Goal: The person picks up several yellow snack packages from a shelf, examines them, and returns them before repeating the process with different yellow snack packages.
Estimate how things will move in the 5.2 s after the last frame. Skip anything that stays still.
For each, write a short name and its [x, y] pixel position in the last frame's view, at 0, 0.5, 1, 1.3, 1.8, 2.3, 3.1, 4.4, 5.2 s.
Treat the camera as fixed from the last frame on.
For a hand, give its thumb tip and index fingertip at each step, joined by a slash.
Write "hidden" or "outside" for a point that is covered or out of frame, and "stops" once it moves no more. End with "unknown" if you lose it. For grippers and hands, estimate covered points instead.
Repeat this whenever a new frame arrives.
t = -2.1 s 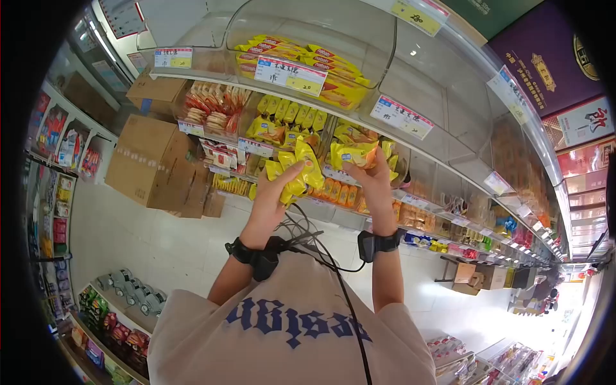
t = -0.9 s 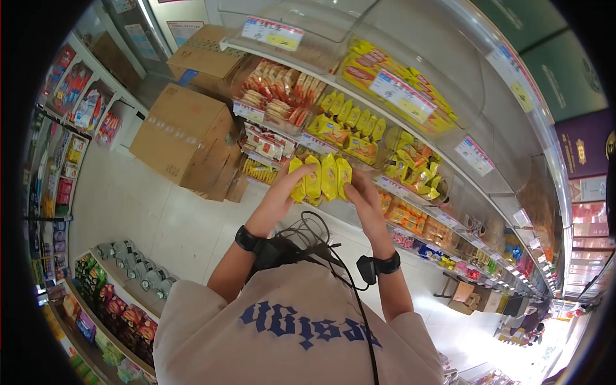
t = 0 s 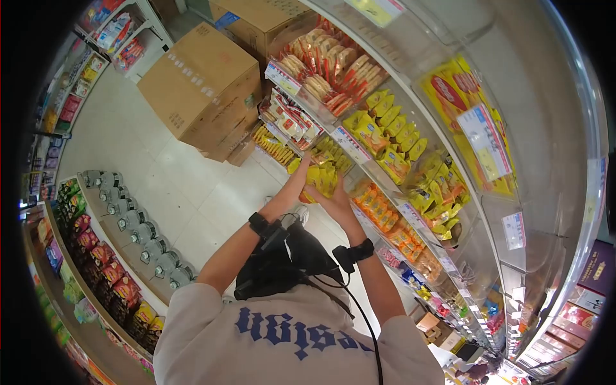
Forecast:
bunch of yellow snack packets: [321, 179] [332, 179] [332, 155] [343, 140] [354, 135] [355, 133] [347, 133] hidden hidden
left hand: [308, 155]/[322, 162] [323, 163]/[332, 169] [310, 158]/[314, 159] [274, 188]/[282, 189] [248, 192]/[257, 196] [255, 193]/[263, 197] [261, 191]/[269, 195] [333, 250]/[351, 240] [400, 229]/[398, 212]
right hand: [308, 189]/[339, 169] [313, 191]/[348, 166] [326, 157]/[349, 152] [333, 135]/[344, 140] [347, 126]/[361, 132] [346, 133]/[365, 134] [343, 140]/[356, 137] [420, 232]/[423, 222] [410, 233]/[421, 227]

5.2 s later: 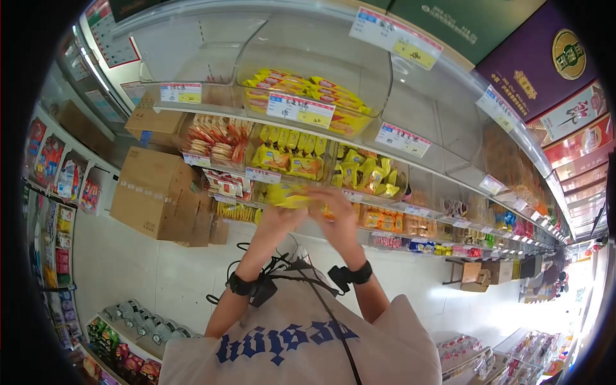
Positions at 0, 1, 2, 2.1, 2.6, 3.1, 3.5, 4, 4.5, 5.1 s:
bunch of yellow snack packets: [286, 196] [288, 200] [265, 210] [266, 209] [281, 206] [269, 204] [239, 218] [247, 220] [288, 175] [295, 168]
left hand: [298, 206]/[298, 196] [263, 183]/[279, 179] [262, 196]/[262, 188] [263, 196]/[265, 188] [263, 194]/[272, 182] [264, 199]/[257, 184] [232, 213]/[231, 206] [228, 261]/[225, 253] [196, 273]/[207, 268] [201, 273]/[213, 271]
right hand: [312, 204]/[314, 195] [300, 205]/[312, 177] [367, 176]/[372, 172] [353, 185]/[352, 179] [302, 204]/[304, 196] [287, 203]/[281, 192] [251, 215]/[247, 206] [247, 222]/[253, 212] [279, 178]/[294, 174] [290, 170]/[304, 164]

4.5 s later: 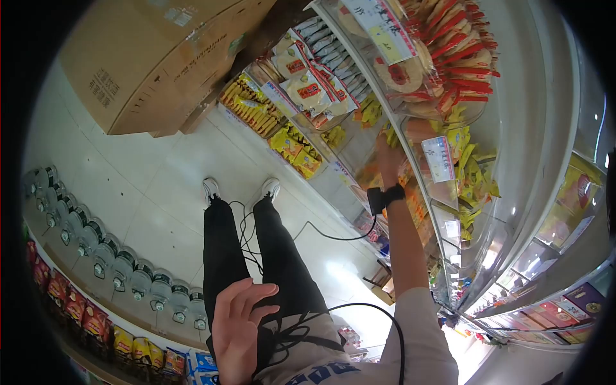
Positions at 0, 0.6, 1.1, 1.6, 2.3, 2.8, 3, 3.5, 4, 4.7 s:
bunch of yellow snack packets: [389, 137] [378, 122] [376, 120] [373, 120] [379, 126] [378, 124] [378, 126] [380, 128] [378, 120] [379, 122]
left hand: [256, 326]/[247, 277] [247, 304]/[247, 275] [259, 297]/[259, 272] [267, 293]/[268, 271] [262, 294]/[267, 275] [260, 292]/[267, 275] [262, 290]/[268, 273] [261, 284]/[268, 270] [266, 284]/[273, 270] [275, 293]/[278, 276]
right hand: [381, 134]/[390, 140] [374, 121]/[388, 126] [372, 122]/[382, 119] [364, 136]/[380, 122] [373, 143]/[386, 138] [374, 141]/[383, 133] [375, 142]/[383, 134] [371, 145]/[381, 137] [366, 137]/[370, 132] [353, 120]/[357, 115]

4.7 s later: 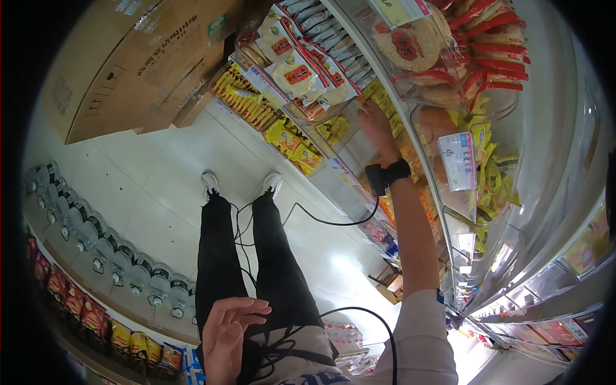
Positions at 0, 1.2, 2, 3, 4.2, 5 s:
left hand: [239, 326]/[249, 301] [262, 367]/[270, 337] [523, 372]/[522, 352] [511, 302]/[506, 288] [524, 314]/[520, 281] [522, 317]/[522, 284]
right hand: [357, 110]/[361, 106] [370, 137]/[376, 128] [494, 255]/[495, 250] [490, 322]/[498, 323] [500, 325]/[533, 308] [493, 229]/[494, 223]

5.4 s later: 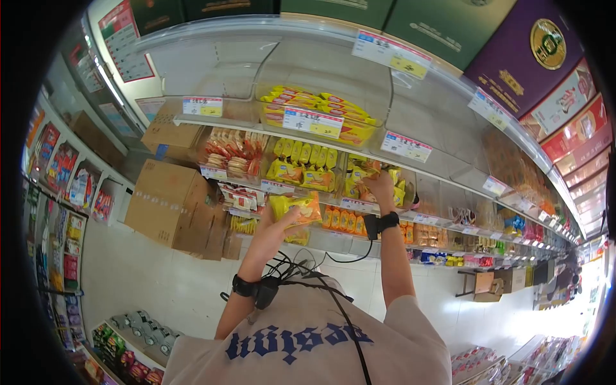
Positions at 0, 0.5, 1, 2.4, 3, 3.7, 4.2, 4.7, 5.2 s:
bunch of yellow snack packets: [295, 209] [297, 211] [311, 214] [287, 205] [298, 207] [267, 212] [249, 217] [249, 229] [253, 243]
left hand: [294, 210]/[291, 195] [305, 215]/[302, 196] [301, 210]/[304, 196] [289, 210]/[282, 194] [287, 210]/[288, 196] [251, 214]/[252, 199] [254, 242]/[223, 188] [252, 255]/[229, 194] [256, 272]/[238, 210]
right hand: [364, 177]/[376, 176] [345, 212]/[347, 194] [331, 219]/[335, 201] [337, 206]/[335, 187] [321, 212]/[322, 188] [285, 214]/[277, 192] [268, 224]/[264, 193] [267, 251]/[262, 200] [270, 272]/[256, 220]

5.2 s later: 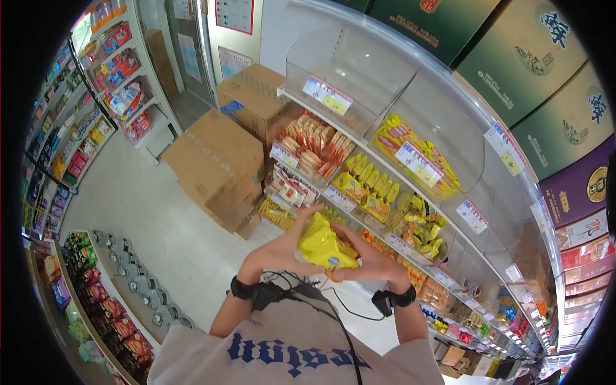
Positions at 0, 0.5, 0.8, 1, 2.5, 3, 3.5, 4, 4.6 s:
bunch of yellow snack packets: [326, 245] [310, 244] [295, 245] [292, 245] [336, 205] [334, 209] [328, 205] stops
left hand: [320, 273]/[322, 209] [307, 259]/[298, 225] [292, 252]/[278, 224] [288, 250]/[276, 225] [264, 274]/[261, 263] [267, 268]/[265, 258] stops
right hand: [334, 278]/[332, 224] [316, 265]/[312, 233] [303, 259]/[299, 243] [302, 258]/[297, 246] [323, 205]/[349, 210] [320, 210]/[343, 209] [318, 206]/[337, 204] stops

